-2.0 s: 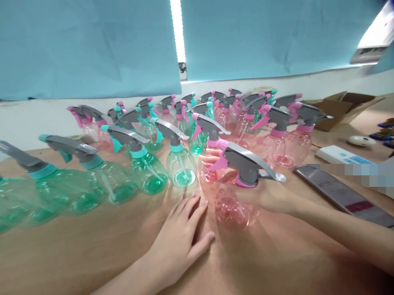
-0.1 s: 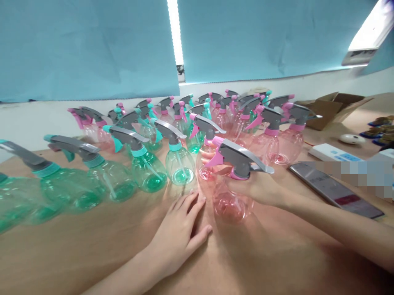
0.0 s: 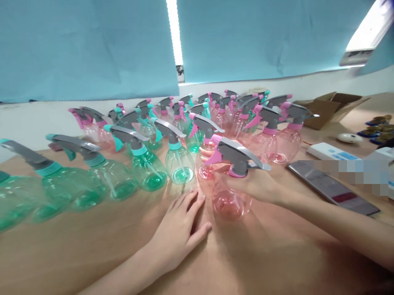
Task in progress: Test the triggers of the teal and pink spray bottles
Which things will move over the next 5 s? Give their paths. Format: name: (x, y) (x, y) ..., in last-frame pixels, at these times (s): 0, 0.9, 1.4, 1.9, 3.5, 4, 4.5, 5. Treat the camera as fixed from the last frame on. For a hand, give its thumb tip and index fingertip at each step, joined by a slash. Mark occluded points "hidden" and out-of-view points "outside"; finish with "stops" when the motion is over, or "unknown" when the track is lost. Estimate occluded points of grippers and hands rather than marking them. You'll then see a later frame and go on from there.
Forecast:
pink spray bottle with grey head: (234, 182) (263, 175) (244, 150) (238, 145) (240, 139) stops
pink spray bottle with grey head: (270, 137) (270, 137) (270, 137) (270, 137) (287, 165) (239, 188) (215, 219) (209, 208)
left hand: (207, 223)/(206, 198) (213, 215)/(211, 197) (228, 205)/(232, 195) (228, 200)/(234, 194) (270, 200)/(260, 166) (248, 215)/(228, 173) (224, 251)/(222, 198) (193, 249)/(192, 202)
right hand: (219, 174)/(212, 165) (253, 187)/(262, 170) (236, 157)/(243, 145) (229, 150)/(238, 138) (286, 173)/(283, 154) (241, 192)/(243, 172) (189, 228)/(180, 188) (206, 197)/(193, 180)

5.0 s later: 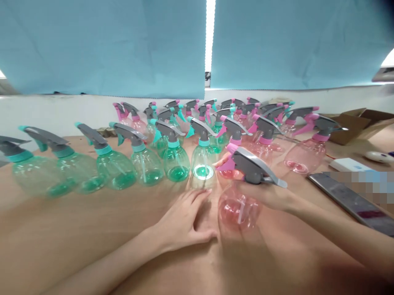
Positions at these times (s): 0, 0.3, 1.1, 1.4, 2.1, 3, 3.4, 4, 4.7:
left hand: (214, 234)/(215, 193) (214, 231)/(214, 196) (212, 229)/(212, 197) stops
right hand: (236, 186)/(227, 169) (237, 176)/(241, 172) (242, 185)/(243, 185) (233, 180)/(224, 175) (231, 182)/(226, 182) (235, 187)/(232, 186) (235, 188)/(233, 185) (242, 188)/(244, 186) (238, 184)/(229, 180)

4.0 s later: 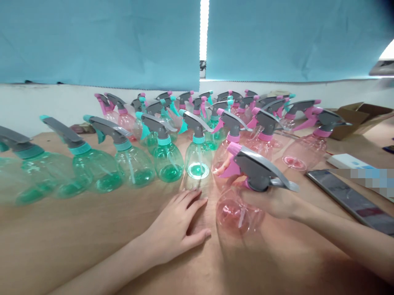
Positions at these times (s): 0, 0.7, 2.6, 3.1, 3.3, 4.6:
right hand: (241, 192)/(244, 190) (237, 187)/(227, 183) unknown

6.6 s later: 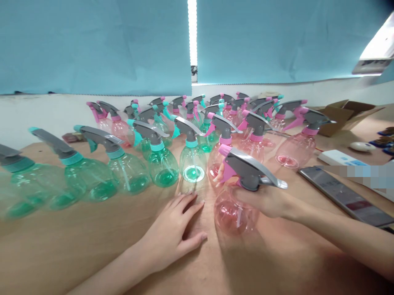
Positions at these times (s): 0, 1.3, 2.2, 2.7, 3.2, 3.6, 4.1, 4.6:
pink spray bottle with grey head: (240, 195) (237, 193) (237, 192) (238, 192) (240, 193) (239, 191) (239, 193) (285, 189)
left hand: (204, 234)/(205, 204) (204, 235)/(206, 203) (204, 234)/(205, 204) (204, 235)/(205, 203) (204, 235)/(205, 203) (204, 236)/(204, 204) (202, 231)/(204, 202) (233, 235)/(232, 208)
right hand: (235, 188)/(241, 186) (223, 186)/(226, 191) (226, 187)/(226, 186) (228, 190)/(230, 190) (232, 188)/(247, 190) (227, 189)/(205, 170) (220, 199)/(217, 178) (278, 196)/(283, 185)

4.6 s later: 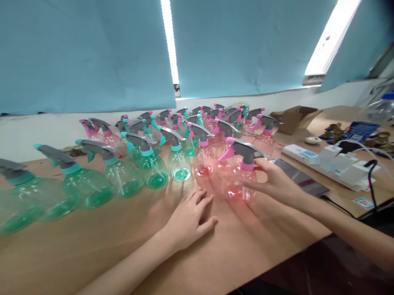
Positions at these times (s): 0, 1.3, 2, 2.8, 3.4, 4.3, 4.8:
pink spray bottle with grey head: (243, 174) (246, 141) stops
pink spray bottle with grey head: (264, 139) (264, 139) (263, 137) (268, 169) (209, 200) (215, 181) (215, 178)
left hand: (215, 219)/(214, 198) (263, 197)/(258, 180) (261, 196)/(257, 179) (251, 199)/(244, 173) (215, 228)/(204, 183) (203, 221)/(205, 191) (201, 218)/(200, 191)
right hand: (240, 179)/(245, 172) (255, 142)/(254, 134) (259, 132)/(260, 133) (264, 162)/(263, 161) (202, 205)/(202, 188) (208, 173)/(198, 165) (210, 174)/(214, 169)

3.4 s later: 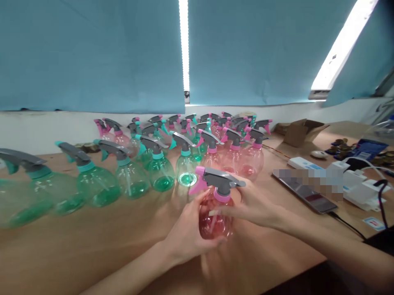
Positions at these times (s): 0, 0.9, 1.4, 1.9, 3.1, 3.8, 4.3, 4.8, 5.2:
pink spray bottle with grey head: (217, 206) (225, 188) (224, 186) stops
left hand: (222, 237)/(213, 190) (208, 228)/(212, 197) (207, 224)/(207, 197) (207, 224)/(206, 199) stops
right hand: (213, 212)/(213, 194) (218, 180)/(209, 171) (219, 181)/(224, 176) (220, 180)/(226, 176) (216, 180)/(203, 167) (216, 180)/(203, 168) (220, 182)/(208, 172) (221, 181)/(227, 177) (218, 179)/(204, 166)

